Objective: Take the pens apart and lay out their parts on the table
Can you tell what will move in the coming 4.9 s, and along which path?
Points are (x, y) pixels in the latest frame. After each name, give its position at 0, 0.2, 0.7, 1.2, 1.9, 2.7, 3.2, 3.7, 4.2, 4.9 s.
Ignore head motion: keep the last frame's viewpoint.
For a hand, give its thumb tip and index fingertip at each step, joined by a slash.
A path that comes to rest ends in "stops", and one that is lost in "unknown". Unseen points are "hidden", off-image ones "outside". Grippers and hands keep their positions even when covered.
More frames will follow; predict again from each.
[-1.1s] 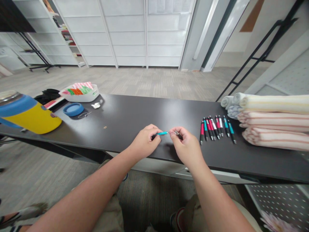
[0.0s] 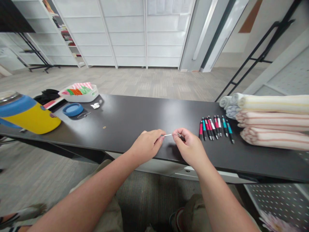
black pen grip: (182, 136) (184, 134) (186, 132) (185, 132) (183, 133) (180, 131) (178, 130) (169, 135) (167, 139) (169, 141)
left hand: (163, 138)/(167, 138) (163, 138)/(163, 140) (163, 138)/(164, 141) (163, 137)/(164, 140) (162, 136)/(164, 138) (161, 135)/(162, 137) (162, 137)/(163, 139) (163, 139)/(164, 141) (165, 145)/(162, 141) (165, 146)/(164, 144)
right hand: (173, 135)/(173, 137) (176, 132)/(176, 135) (176, 127)/(176, 130) (176, 128)/(176, 130) (175, 129)/(173, 131) unknown

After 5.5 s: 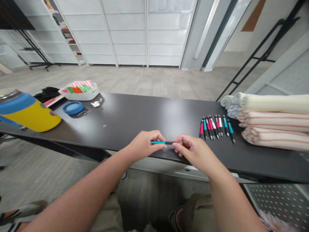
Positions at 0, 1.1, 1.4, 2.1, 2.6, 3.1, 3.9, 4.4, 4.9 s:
teal pen barrel: (159, 142) (160, 143) (159, 143) (169, 133) (173, 130) (163, 132) (175, 136) (165, 131) (153, 133)
left hand: (166, 147)/(163, 144) (166, 149)/(163, 145) (166, 149)/(163, 146) (161, 140)/(164, 134) (157, 134)/(160, 131) (156, 129)/(154, 127) (164, 143)/(163, 141) (155, 135)/(156, 126) (149, 133)/(150, 131)
right hand: (174, 145)/(174, 147) (172, 147)/(172, 148) (172, 146)/(172, 152) (183, 131)/(181, 133) (188, 129)/(185, 130) (171, 141)/(167, 139) (176, 136)/(173, 131) (173, 138)/(173, 139) (170, 139)/(171, 135)

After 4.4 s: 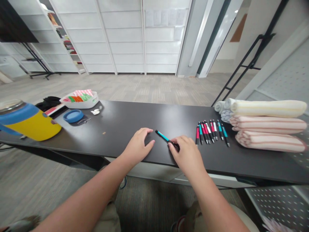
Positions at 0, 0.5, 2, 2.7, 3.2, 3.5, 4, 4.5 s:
teal pen barrel: (163, 137) (152, 139) (91, 126) (93, 125) (93, 125) (96, 126) (149, 138) (151, 137)
left hand: (153, 141)/(154, 132) (148, 139)/(149, 137) (95, 128)/(90, 128) (94, 130)/(89, 131) (94, 128)/(91, 131) (95, 129)/(93, 130) (143, 137)/(144, 138) (146, 140)/(147, 137)
right hand: (171, 144)/(171, 144) (168, 145)/(169, 141) (172, 140)/(172, 141) (168, 144)/(169, 142) (166, 140)/(167, 140) (164, 142)/(165, 144) (158, 140)/(159, 130) (159, 141)/(159, 145)

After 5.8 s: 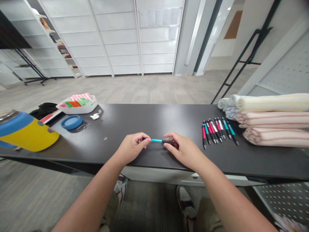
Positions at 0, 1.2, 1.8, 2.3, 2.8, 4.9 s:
teal pen barrel: (156, 140) (155, 141) (155, 146) (152, 144) (148, 143) hidden
bunch of pink, teal and white pens: (218, 131) (218, 131) (218, 131) (212, 127) (197, 124) (106, 123)
left hand: (150, 140)/(150, 143) (150, 141)/(150, 138) (151, 149)/(152, 146) (147, 149)/(149, 147) (145, 148)/(146, 146) unknown
right hand: (166, 144)/(165, 140) (166, 142)/(164, 147) (163, 143)/(165, 154) (201, 125)/(218, 122) (195, 128)/(198, 122) (111, 124)/(116, 119)

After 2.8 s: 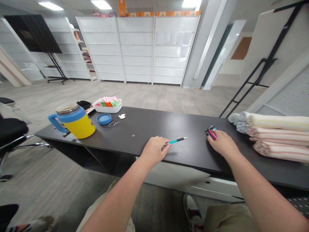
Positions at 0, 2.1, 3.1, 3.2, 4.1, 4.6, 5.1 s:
teal pen barrel: (172, 142) hidden (184, 144) (180, 144) (179, 141) (178, 142) (177, 141)
bunch of pink, teal and white pens: (211, 133) (129, 122) stops
right hand: (209, 136)/(212, 131) (136, 123)/(140, 120) (190, 145)/(186, 146) (187, 145)/(183, 146) (191, 139)/(194, 151) (189, 145)/(185, 147) (188, 145)/(186, 144)

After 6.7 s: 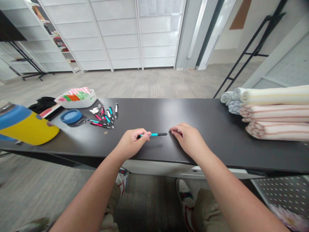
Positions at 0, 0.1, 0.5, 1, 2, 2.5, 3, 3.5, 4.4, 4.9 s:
teal pen barrel: (153, 135) (153, 135) (155, 136) (155, 136) (156, 137) (156, 137) (155, 138) (152, 135) (149, 134) (148, 125)
black pen grip: hidden hidden (162, 136) (164, 136) (165, 137) (165, 137) (166, 137) (178, 133) (183, 139) (177, 142)
left hand: (150, 134)/(147, 142) (150, 134)/(147, 142) (150, 136)/(150, 142) (151, 135)/(146, 144) (152, 137)/(147, 144) (152, 137)/(147, 145) (152, 136)/(144, 147) (150, 135)/(151, 138) (149, 134)/(149, 135) (148, 135)/(153, 133)
right hand: (173, 131)/(170, 132) (174, 132)/(170, 129) (168, 136)/(165, 138) (166, 138)/(162, 137) (164, 141)/(163, 137) (164, 140)/(161, 137) (165, 140)/(165, 139) (176, 138)/(175, 135) (180, 141)/(179, 142) (175, 143)/(173, 144)

